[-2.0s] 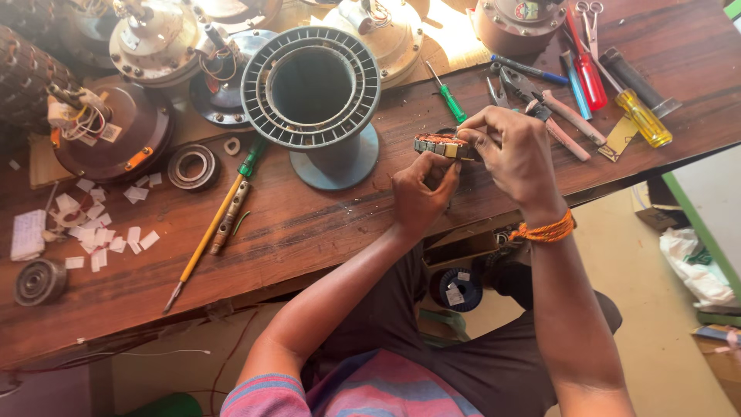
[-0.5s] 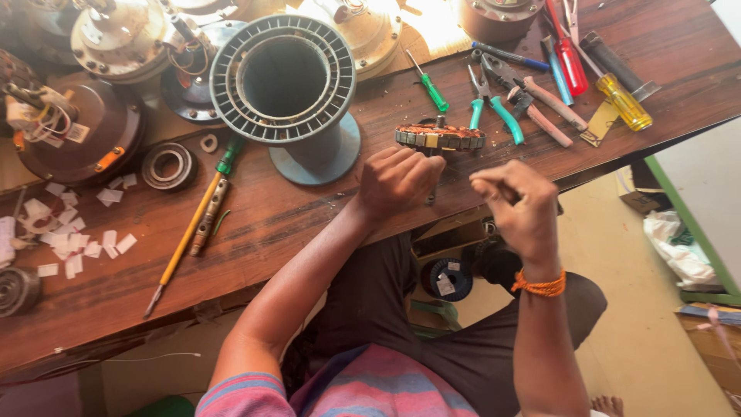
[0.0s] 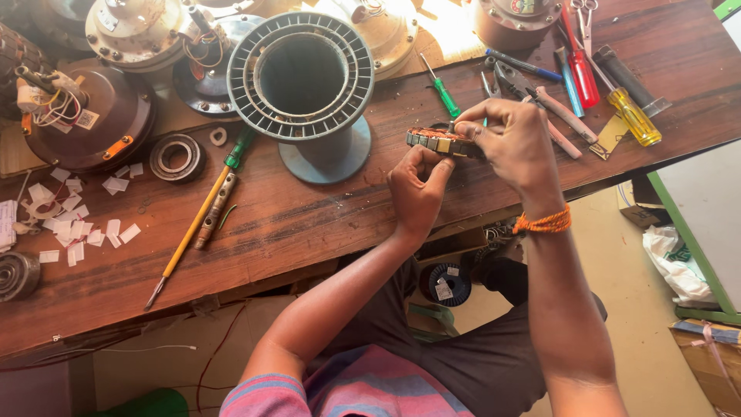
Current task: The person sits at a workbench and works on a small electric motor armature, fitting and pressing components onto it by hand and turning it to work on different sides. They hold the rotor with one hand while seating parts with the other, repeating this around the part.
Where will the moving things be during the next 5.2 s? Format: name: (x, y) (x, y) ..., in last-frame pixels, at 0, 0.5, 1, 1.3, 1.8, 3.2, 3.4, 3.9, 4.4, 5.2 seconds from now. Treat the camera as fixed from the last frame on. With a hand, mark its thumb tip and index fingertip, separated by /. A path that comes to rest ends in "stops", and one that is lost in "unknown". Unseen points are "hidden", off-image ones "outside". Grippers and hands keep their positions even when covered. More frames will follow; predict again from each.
left hand: (447, 160)/(441, 171) (453, 159)/(472, 112) (440, 166)/(464, 158) (438, 169)/(452, 165) (444, 161)/(438, 160) (442, 163)/(460, 140) (438, 168)/(461, 161) (444, 169)/(438, 171) stops
right hand: (462, 127)/(461, 120) (480, 137)/(482, 132) (453, 173)/(456, 171) (467, 196)/(463, 194) (474, 151)/(475, 146) (447, 173)/(450, 168) (449, 185)/(451, 183) (484, 171)/(488, 166) (459, 123)/(461, 120) (467, 167)/(474, 164)

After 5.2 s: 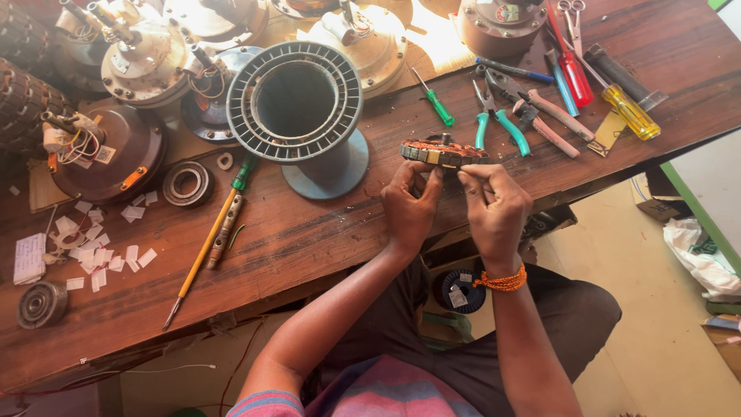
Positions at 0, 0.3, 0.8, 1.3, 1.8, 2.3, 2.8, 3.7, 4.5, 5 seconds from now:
left hand: (440, 169)/(433, 173) (439, 187)/(446, 168) (439, 183)/(454, 174) (444, 171)/(438, 178) (437, 168)/(432, 176) (429, 171)/(424, 172) (436, 200)/(436, 171) (436, 176)/(432, 179) (432, 174)/(428, 179) (447, 194)/(445, 188)
right hand: (462, 171)/(469, 168) (450, 189)/(453, 186) (468, 216)/(470, 199) (456, 143)/(457, 137) (464, 140)/(462, 140) (455, 165)/(460, 160) (440, 191)/(443, 191) (448, 142)/(451, 136) (457, 178)/(461, 173) (466, 218)/(469, 216)

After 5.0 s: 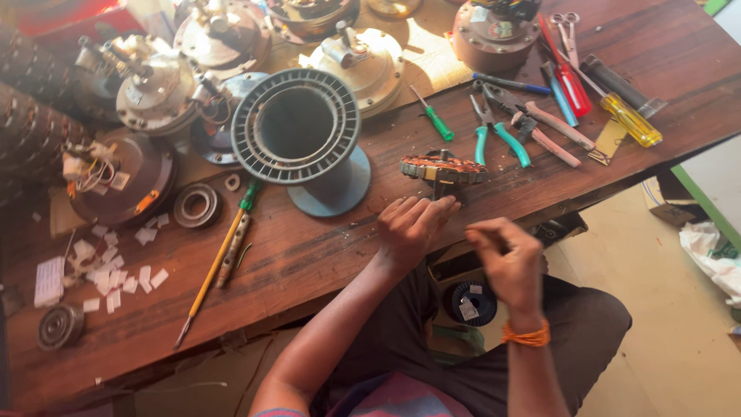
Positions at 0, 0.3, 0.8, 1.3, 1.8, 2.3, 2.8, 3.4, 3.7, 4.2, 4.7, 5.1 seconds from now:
left hand: (451, 206)/(448, 200) (442, 187)/(438, 189) (444, 188)/(443, 191) (443, 192)/(441, 187) (460, 213)/(459, 202) (445, 186)/(442, 188) (443, 187)/(441, 193) (439, 189)/(436, 190) (427, 215)/(436, 201) (441, 203)/(437, 201) (442, 190)/(437, 196) (446, 195)/(439, 200)
right hand: (471, 229)/(474, 227) (463, 169)/(470, 165) (470, 156)/(470, 153) (460, 199)/(463, 194) (478, 224)/(480, 220) (452, 161)/(453, 156) (464, 152)/(465, 149) (457, 197)/(460, 193) (436, 205)/(439, 206) (473, 237)/(474, 232) (456, 152)/(460, 149) (487, 168)/(488, 162)

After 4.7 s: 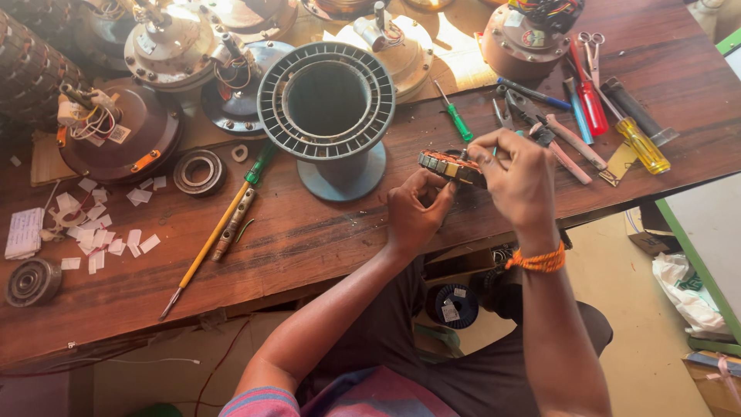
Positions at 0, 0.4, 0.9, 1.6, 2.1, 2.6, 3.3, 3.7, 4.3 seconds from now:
copper-wound motor armature with shaft: (455, 168) (460, 175) (457, 179) (462, 178) (458, 173) (460, 171) (465, 180) (458, 173) (451, 169)
left hand: (452, 186)/(446, 191) (457, 192)/(450, 195) (456, 200)/(468, 134) (460, 203)/(483, 191) (454, 200)/(454, 195) (457, 187)/(453, 192) (471, 198)/(478, 145) (452, 202)/(464, 194) (450, 186)/(443, 186)
right hand: (474, 149)/(477, 147) (499, 170)/(501, 165) (489, 196)/(490, 189) (465, 211)/(466, 212) (492, 210)/(492, 205) (477, 152)/(476, 147) (489, 207)/(492, 203) (462, 215)/(465, 214) (470, 163)/(473, 157)

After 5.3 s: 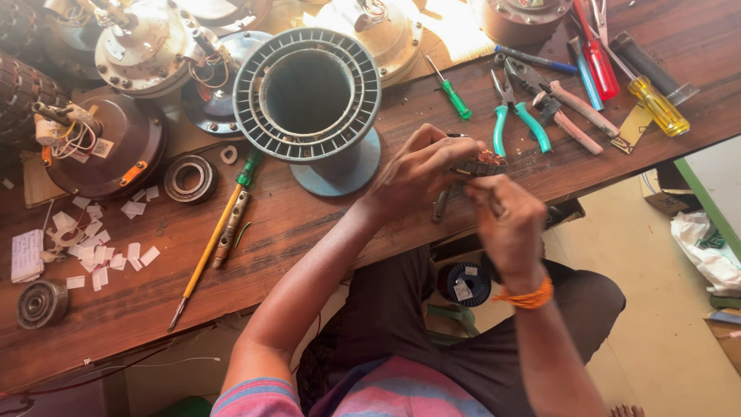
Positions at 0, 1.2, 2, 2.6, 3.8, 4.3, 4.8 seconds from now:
left hand: (467, 183)/(483, 146) (451, 162)/(449, 169) (464, 178)/(467, 126) (449, 179)/(457, 175) (467, 176)/(488, 120) (449, 182)/(471, 167) (449, 189)/(444, 185)
right hand: (471, 188)/(474, 182) (477, 134)/(477, 126) (481, 181)/(480, 172) (470, 205)/(471, 198) (502, 162)/(506, 158) (457, 196)/(457, 195) (489, 188)/(491, 182)

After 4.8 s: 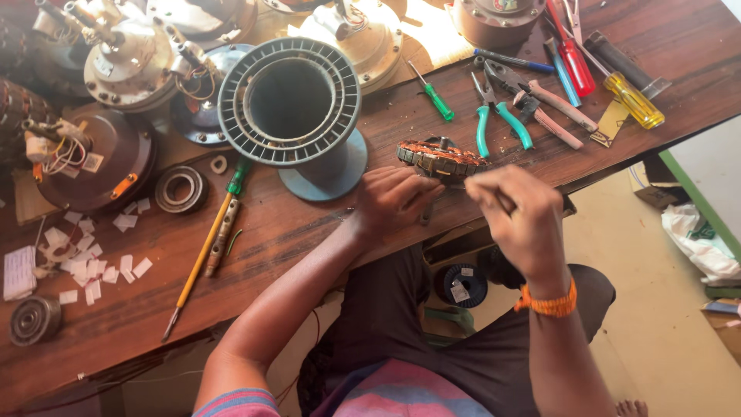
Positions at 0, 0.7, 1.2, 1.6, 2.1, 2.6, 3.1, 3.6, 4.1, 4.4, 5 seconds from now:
left hand: (438, 192)/(432, 188) (447, 189)/(441, 178) (447, 188)/(456, 147) (434, 189)/(444, 186) (432, 180)/(424, 180) (444, 175)/(437, 176) (444, 184)/(439, 167) (451, 184)/(457, 138) (432, 187)/(439, 164) (428, 179)/(434, 163) (429, 171)/(437, 147)
right hand: (475, 188)/(477, 183) (481, 148)/(484, 142) (455, 198)/(457, 191) (449, 204)/(451, 202) (448, 156)/(452, 149) (462, 143)/(461, 139) (461, 133)/(463, 130) (470, 182)/(473, 178) (449, 194)/(452, 189) (446, 195)/(449, 189) (438, 200)/(440, 196)

